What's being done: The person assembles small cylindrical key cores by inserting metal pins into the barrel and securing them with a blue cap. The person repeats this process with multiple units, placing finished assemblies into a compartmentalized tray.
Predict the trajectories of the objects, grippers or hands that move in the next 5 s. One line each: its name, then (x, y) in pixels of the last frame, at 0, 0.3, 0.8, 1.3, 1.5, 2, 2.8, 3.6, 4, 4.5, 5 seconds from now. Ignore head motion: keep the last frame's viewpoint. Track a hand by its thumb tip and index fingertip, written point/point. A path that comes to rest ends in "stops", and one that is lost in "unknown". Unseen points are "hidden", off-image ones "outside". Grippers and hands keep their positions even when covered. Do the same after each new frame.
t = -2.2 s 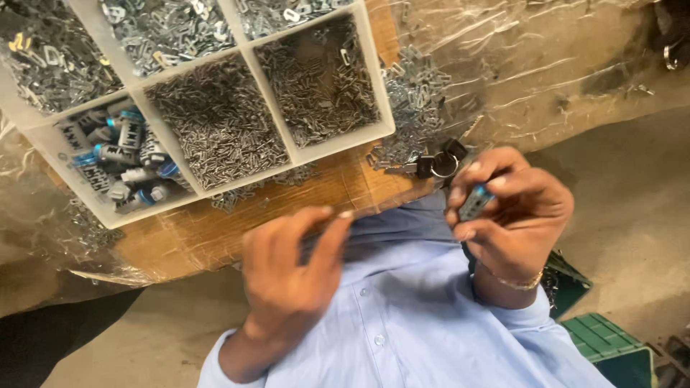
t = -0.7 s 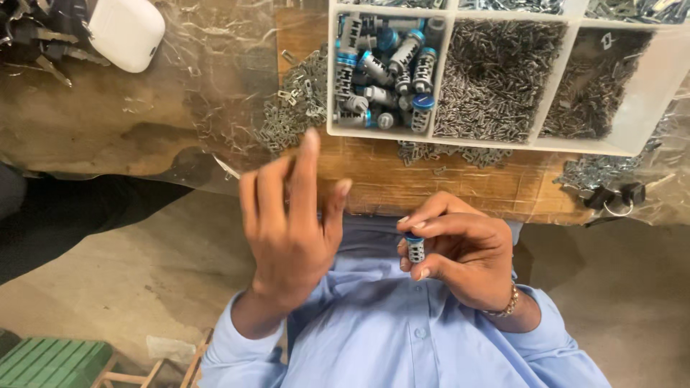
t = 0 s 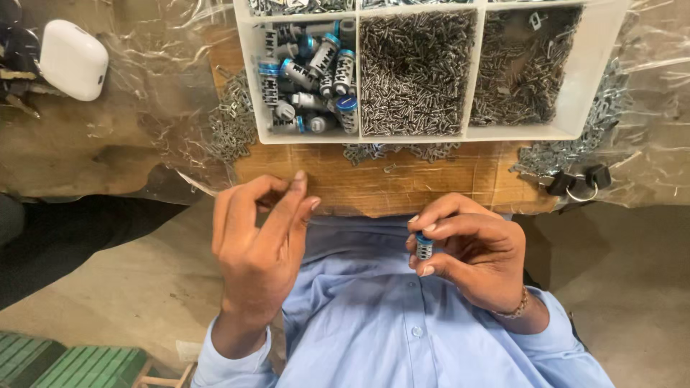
grey key core with blue cap: (424, 247) (415, 253) (451, 242) (451, 241) (453, 244) (447, 245) (505, 260) (481, 257) (469, 246) (456, 246) (552, 244)
small flat metal wafer: hidden hidden hidden hidden hidden hidden (486, 172) (468, 208) (456, 249) hidden hidden
left hand: (309, 201)/(298, 179) (313, 192)/(313, 183) (377, 216)/(378, 207) (425, 271)/(430, 261) (442, 249)/(457, 239) (450, 243)/(459, 235) (469, 204)/(481, 176) (446, 216)/(463, 201) (428, 245)/(437, 238) (446, 267)/(471, 251) (426, 261)/(432, 250)
right hand: (421, 266)/(425, 235) (417, 270)/(421, 240) (444, 260)/(460, 225) (446, 262)/(461, 226) (449, 261)/(463, 229) (443, 262)/(455, 229) (495, 279)/(511, 247) (471, 272)/(490, 243) (463, 264)/(479, 235) (447, 271)/(460, 234) (546, 271)/(563, 227)

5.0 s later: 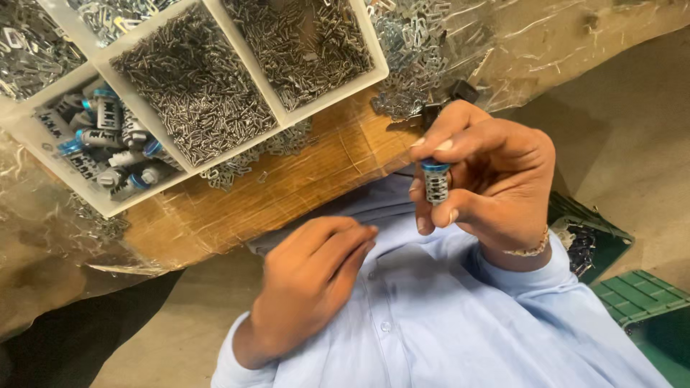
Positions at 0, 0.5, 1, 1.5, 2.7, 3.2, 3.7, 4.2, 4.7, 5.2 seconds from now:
grey key core with blue cap: (436, 181) (394, 232) (345, 218) (340, 210) (360, 224) (349, 221) (371, 227) (340, 226) (505, 166) (338, 217)
pair of black-headed keys on a ring: (453, 101) (453, 101) (453, 101) (453, 101) (453, 101) (453, 101) (453, 101) (453, 101) (453, 101) (279, 243)
left hand: (364, 240)/(363, 228) (352, 193)/(351, 181) (221, 258)/(222, 259) (320, 239)/(310, 228) (294, 217)/(284, 202) (326, 247)/(326, 236) (296, 217)/(265, 189) (321, 247)/(314, 238) (414, 172)/(428, 139) (299, 236)/(285, 219)
right hand: (440, 211)/(440, 160) (399, 253)/(395, 216) (351, 236)/(340, 199) (350, 227)/(339, 193) (363, 237)/(357, 206) (353, 243)/(343, 210) (373, 242)/(366, 208) (344, 240)/(333, 211) (512, 184)/(501, 155) (349, 223)/(350, 196)

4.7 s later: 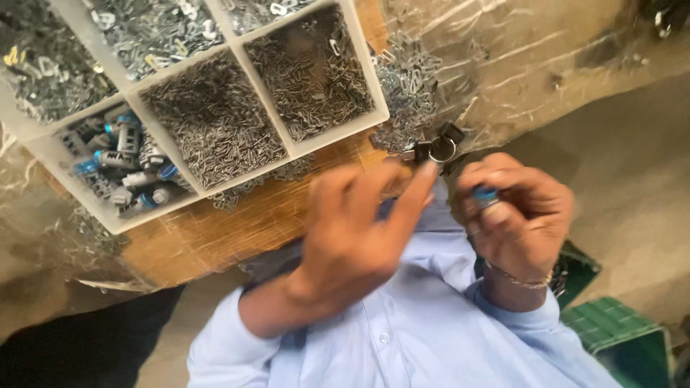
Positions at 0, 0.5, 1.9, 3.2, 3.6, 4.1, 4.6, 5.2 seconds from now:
grey key core with blue cap: (486, 198) (334, 240) (90, 145) hidden hidden hidden hidden hidden
pair of black-headed keys on a ring: (439, 145) (278, 263) (109, 181) hidden hidden hidden hidden hidden
left hand: (407, 201)/(420, 174) (298, 257)/(285, 241) (131, 156)/(78, 142) (230, 136)/(204, 125) (215, 134)/(179, 122) (230, 138)/(212, 119) (237, 137)/(211, 121) (231, 134)/(211, 130)
right hand: (492, 215)/(483, 189) (344, 245)/(345, 220) (225, 136)/(194, 89) (252, 128)/(240, 79) (252, 127)/(239, 93) (254, 121)/(242, 80) (253, 121)/(240, 75) (246, 143)/(244, 100)

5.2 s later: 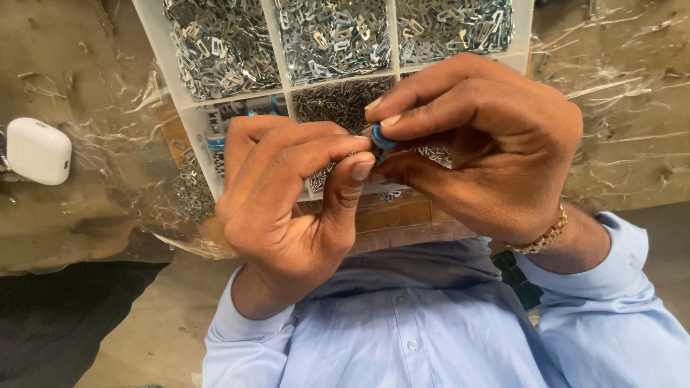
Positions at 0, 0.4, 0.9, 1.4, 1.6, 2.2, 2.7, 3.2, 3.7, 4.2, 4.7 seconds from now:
grey key core with blue cap: (381, 141) (375, 137) (383, 120) (378, 143) (373, 145) (361, 144) (375, 149) (375, 148) (381, 136) (378, 147) (379, 130)
left hand: (373, 153)/(354, 144) (373, 141)/(353, 125) (344, 148)/(332, 139) (363, 153)/(340, 152) (361, 155)/(334, 157) (355, 156)/(322, 159) (358, 161)/(325, 163) (352, 142)/(331, 137) (357, 147)/(341, 141) (367, 144)/(345, 139) (355, 147)/(330, 128)
right hand: (373, 160)/(395, 126) (374, 153)/(390, 122) (390, 144)/(396, 92) (384, 156)/(387, 128) (380, 158)/(381, 131) (374, 159)/(367, 135) (372, 159)/(384, 132) (378, 154)/(389, 120) (382, 144)/(392, 107) (379, 152)/(382, 123) (382, 145)/(394, 105)

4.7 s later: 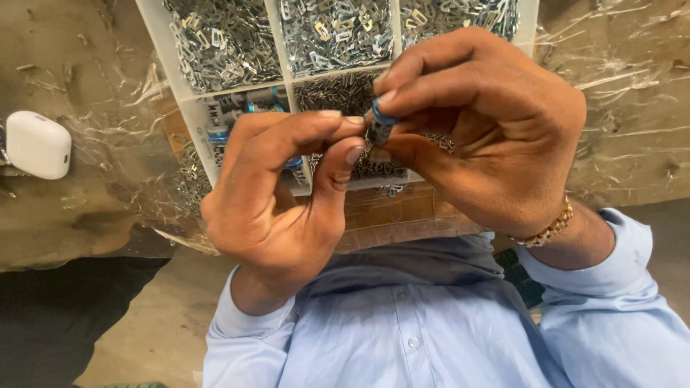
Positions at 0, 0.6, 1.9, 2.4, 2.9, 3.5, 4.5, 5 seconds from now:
grey key core with blue cap: (381, 123) (386, 115) (357, 181) (539, 237) (451, 252) (602, 225) (399, 275) (381, 278)
pair of black-headed keys on a ring: hidden hidden hidden hidden hidden (551, 188) (537, 196) (537, 196)
left hand: (356, 140)/(331, 121) (373, 134)/(347, 117) (335, 181)/(313, 161) unknown
right hand: (384, 138)/(396, 97) (383, 135)/(398, 91) (368, 184)/(371, 164) (519, 256)/(550, 228) (448, 268)/(463, 247) (575, 236)/(624, 218) (397, 292)/(399, 265) (382, 295)/(384, 272)

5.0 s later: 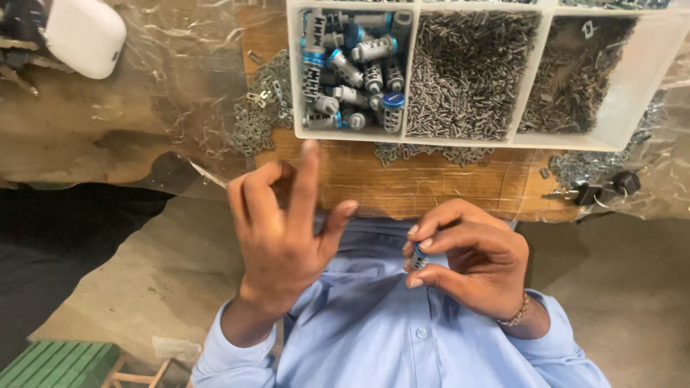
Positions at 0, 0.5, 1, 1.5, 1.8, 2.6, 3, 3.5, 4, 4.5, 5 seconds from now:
grey key core with blue cap: (419, 257) (416, 261) (473, 257) (444, 283) (522, 267) (444, 255) (407, 256) (421, 239) (416, 251) (392, 281) (426, 249)
left hand: (341, 202)/(300, 151) (332, 213)/(328, 208) (419, 232)/(423, 226) (447, 269)/(473, 258) (489, 227)/(500, 196) (439, 255)/(453, 246) (373, 234)/(367, 202) (335, 207)/(329, 204) (400, 259)/(414, 245) (388, 292)/(384, 268) (351, 196)/(342, 166)
right hand: (416, 274)/(425, 250) (414, 276)/(424, 253) (463, 276)/(482, 241) (447, 292)/(461, 262) (505, 288)/(527, 255) (434, 278)/(451, 241) (406, 283)/(409, 247) (415, 258)/(423, 221) (415, 266)/(420, 230) (398, 299)/(395, 261) (419, 268)/(429, 231)

